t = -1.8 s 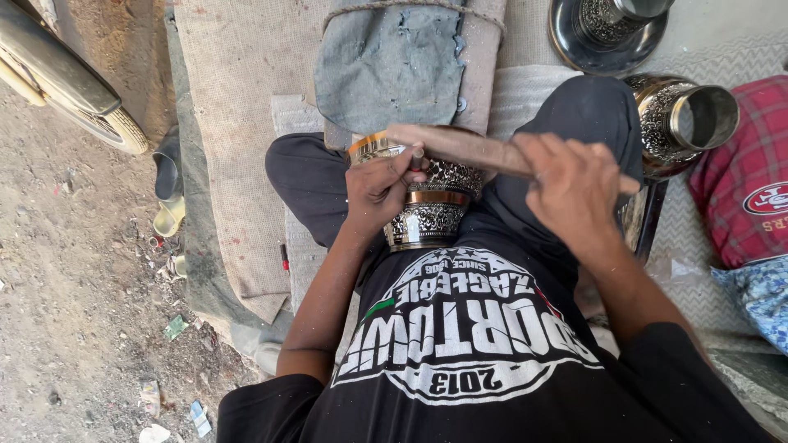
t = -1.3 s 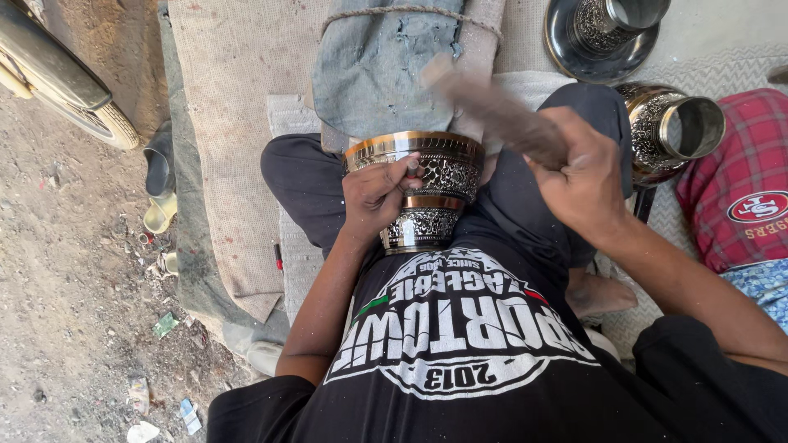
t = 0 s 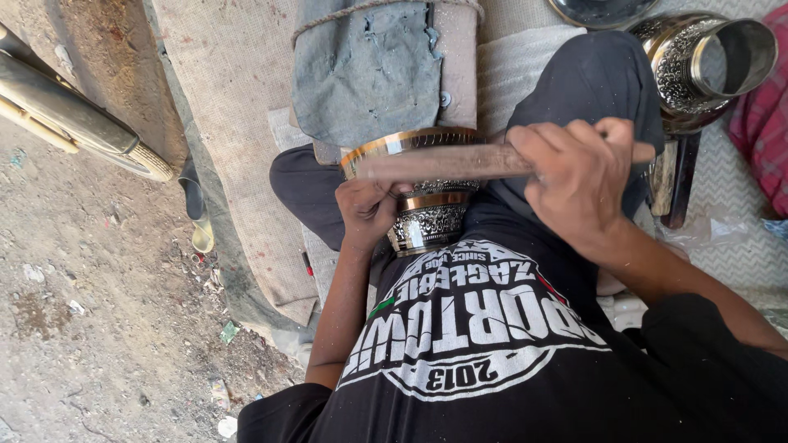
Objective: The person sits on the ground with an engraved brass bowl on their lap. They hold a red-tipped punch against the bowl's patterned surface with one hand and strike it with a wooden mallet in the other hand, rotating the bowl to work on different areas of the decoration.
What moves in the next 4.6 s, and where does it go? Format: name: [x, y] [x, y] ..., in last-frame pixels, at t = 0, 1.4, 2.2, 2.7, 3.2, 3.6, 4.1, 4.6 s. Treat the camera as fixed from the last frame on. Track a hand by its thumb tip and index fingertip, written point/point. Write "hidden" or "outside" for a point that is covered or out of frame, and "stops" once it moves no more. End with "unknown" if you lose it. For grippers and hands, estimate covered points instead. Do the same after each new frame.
wooden mallet stick: [499, 161] [495, 140] [495, 153] [484, 151] [483, 139] [504, 102] [522, 121] [494, 108]
red-tipped metal punch: [396, 191] [404, 176] [402, 180] [400, 179] [400, 179] [403, 173] [412, 165] [410, 165]
left hand: [395, 183]/[406, 170] [402, 175]/[409, 152] [399, 181]/[405, 157] [402, 182]/[405, 160] [402, 184]/[406, 164] [406, 180]/[406, 153] [402, 175]/[418, 144] [407, 175]/[416, 145]
right hand: [531, 165]/[518, 135] [524, 143]/[510, 116] [517, 158]/[520, 128] [518, 163]/[518, 150] [516, 167]/[526, 154] [519, 137]/[523, 116] [553, 142]/[550, 112] [520, 150]/[519, 124]

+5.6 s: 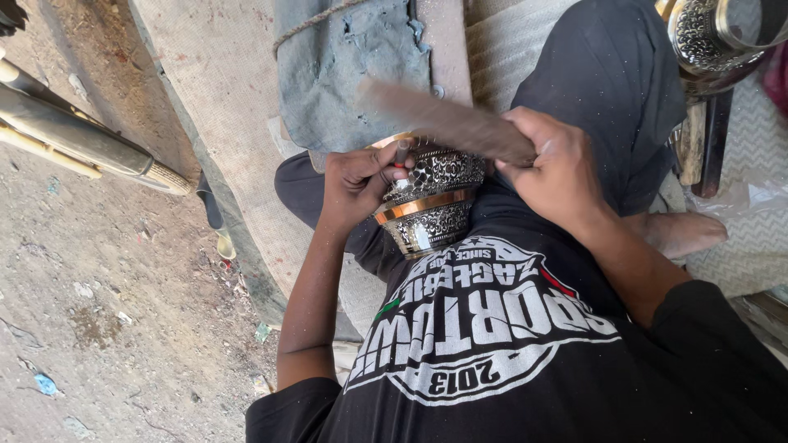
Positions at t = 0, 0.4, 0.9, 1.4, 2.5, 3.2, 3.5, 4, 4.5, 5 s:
wooden mallet stick: [468, 128] [468, 136] [491, 82] [510, 102] [488, 137] [513, 109] [484, 138] [512, 127] [596, 96] [534, 110]
red-tipped metal punch: [400, 159] [400, 159] [401, 152] [413, 147] [405, 152] [403, 148] [401, 147] [411, 143] [415, 147] [380, 121]
left hand: [402, 170]/[404, 141] [401, 167]/[407, 149] [403, 161]/[404, 133] [407, 158]/[420, 126] [397, 159]/[416, 136] [395, 160]/[411, 134] [393, 158]/[410, 132] [397, 159]/[420, 131] [400, 161]/[421, 148] [390, 145]/[388, 109]
right hand: [509, 157]/[505, 129] [515, 152]/[512, 128] [503, 118]/[510, 102] [555, 125]/[541, 88] [525, 160]/[529, 147] [517, 164]/[525, 138] [528, 163]/[524, 141] [541, 152]/[534, 117] [516, 158]/[534, 133] [509, 164]/[534, 149]

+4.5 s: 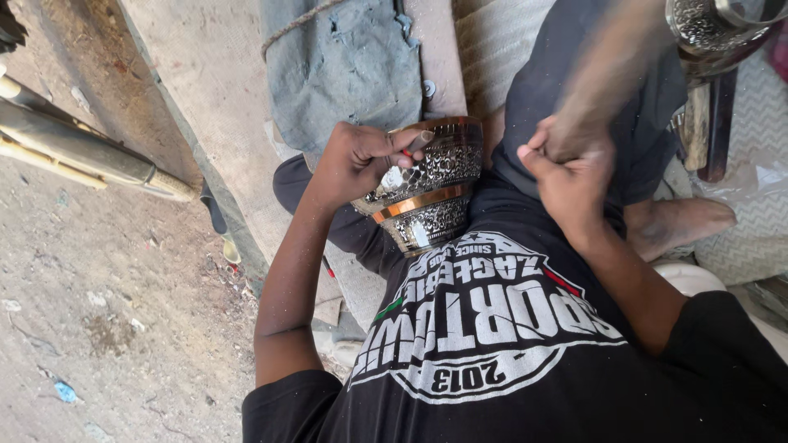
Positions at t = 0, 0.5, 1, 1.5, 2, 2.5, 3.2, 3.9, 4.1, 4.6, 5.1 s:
wooden mallet stick: [597, 86] [534, 103] [505, 134] [518, 123] [506, 157] [581, 119] [521, 144] [518, 151] [517, 143] [520, 109] [488, 135]
red-tipped metal punch: [414, 146] [377, 122] [422, 141] [425, 146] [425, 150] [425, 149] [425, 149] [437, 145] [418, 142] [418, 141] [410, 147]
left hand: [400, 161]/[420, 146] [388, 145]/[385, 110] [416, 160]/[434, 126] [420, 161]/[437, 130] [421, 162]/[438, 133] [420, 163]/[438, 136] [414, 162]/[439, 134] [424, 154]/[449, 128] [418, 159]/[428, 120] [414, 155]/[425, 137] [403, 160]/[419, 136]
right hand: [517, 153]/[534, 127] [510, 159]/[536, 143] [533, 165]/[534, 127] [527, 171]/[532, 140] [525, 178]/[544, 154] [529, 189]/[540, 160] [534, 191]/[537, 165] [541, 183]/[552, 159] [552, 172]/[549, 137] [534, 144]/[540, 116] [528, 166]/[524, 132]

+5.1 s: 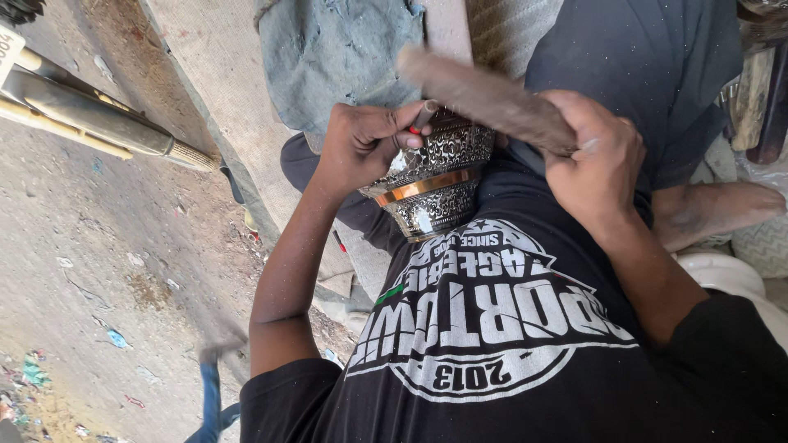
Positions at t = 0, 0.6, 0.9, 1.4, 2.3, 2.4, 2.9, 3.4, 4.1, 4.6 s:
wooden mallet stick: [505, 107] [504, 122] [533, 83] [514, 104] [552, 39] outside outside [475, 49] [413, 37] [471, 70]
red-tipped metal punch: [420, 122] [409, 128] [410, 126] [423, 119] [431, 99] [430, 92] [434, 88] [399, 114] [371, 125] [383, 125]
engraved brass bowl: [427, 171] [422, 172] [421, 167] [423, 165] [440, 153] [441, 150] [442, 147] [428, 157] [417, 158] [420, 159]
left hand: [413, 135]/[429, 110] [400, 138]/[422, 108] [394, 139]/[420, 108] [413, 135]/[434, 105] [437, 115]/[428, 74] [438, 108]/[425, 65] [436, 108]/[431, 67] [405, 126]/[398, 93] [381, 133]/[371, 99] [390, 128]/[383, 93]
right hand: [549, 141]/[545, 103] [538, 140]/[539, 114] [534, 141]/[544, 111] [565, 141]/[561, 112] [598, 57]/[592, 23] [574, 39]/outside [549, 37]/outside [519, 47]/[493, 21] [497, 75]/[475, 49] [522, 61]/[508, 38]

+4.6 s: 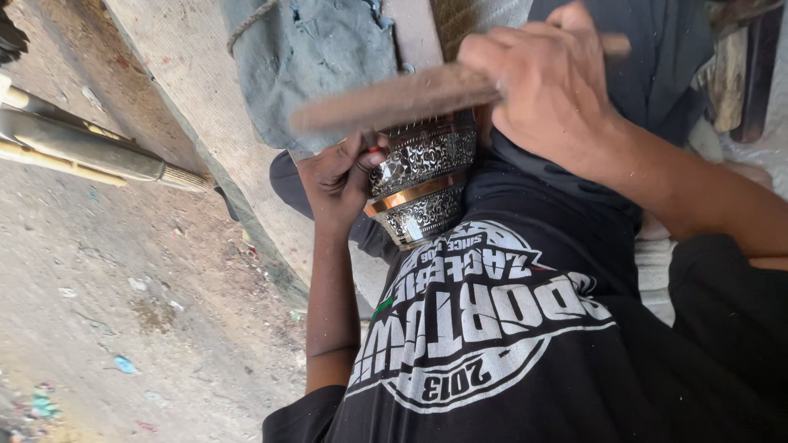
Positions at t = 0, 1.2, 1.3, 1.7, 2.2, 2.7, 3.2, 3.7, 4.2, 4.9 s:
wooden mallet stick: [449, 89] outside [463, 16] [456, 32] [389, 35] [435, 60] [427, 70] outside [455, 18] [443, 55]
red-tipped metal punch: [372, 145] [399, 129] [402, 127] [406, 131] [400, 131] [395, 138] [384, 144] [390, 128] [393, 144] [409, 149]
engraved brass bowl: [410, 175] [431, 158] [432, 158] [433, 159] [430, 159] [428, 163] [424, 165] [425, 161] [428, 158] [429, 156]
left hand: [379, 148]/[369, 116] [414, 133]/[381, 109] [417, 131]/[384, 108] [420, 132]/[386, 109] [416, 134]/[385, 111] [410, 138]/[382, 117] [404, 145]/[378, 123] [402, 131]/[381, 112] [413, 142]/[372, 122] [421, 143]/[391, 132]
right hand: [497, 76]/[482, 57] outside outside [505, 4]/[460, 13] [495, 15]/[442, 10] [475, 39]/[444, 29] [476, 62]/[442, 48] [449, 36]/[431, 23] [524, 6]/outside [475, 42]/[430, 40]

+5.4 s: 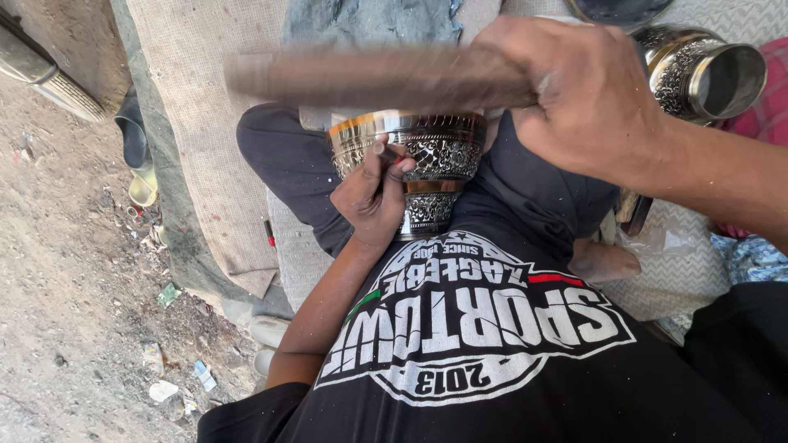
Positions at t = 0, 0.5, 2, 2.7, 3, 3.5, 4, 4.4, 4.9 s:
wooden mallet stick: [419, 78] [507, 99] [448, 35] [501, 100] [529, 91] [486, 123] [483, 96] [485, 98] [483, 154]
red-tipped metal punch: [390, 155] [392, 165] [396, 146] [414, 138] [394, 150] [380, 160] [371, 167] stops
engraved brass bowl: [412, 171] [411, 169] [418, 165] [402, 173] [396, 179] [391, 189] stops
left hand: [404, 158]/[387, 134] [402, 155]/[387, 134] [407, 147]/[384, 120] [413, 154]/[418, 110] [394, 160]/[399, 124] [387, 168]/[389, 141] [379, 172]/[380, 149] [367, 173]/[375, 152] [362, 172]/[379, 146]
right hand: [520, 94]/[483, 65] [530, 99]/[498, 61] [496, 72]/[488, 40] [536, 135]/[548, 110] [501, 131]/[513, 84] [515, 143]/[509, 103] [496, 151]/[497, 112] [489, 157]/[495, 124] [503, 157]/[501, 131]

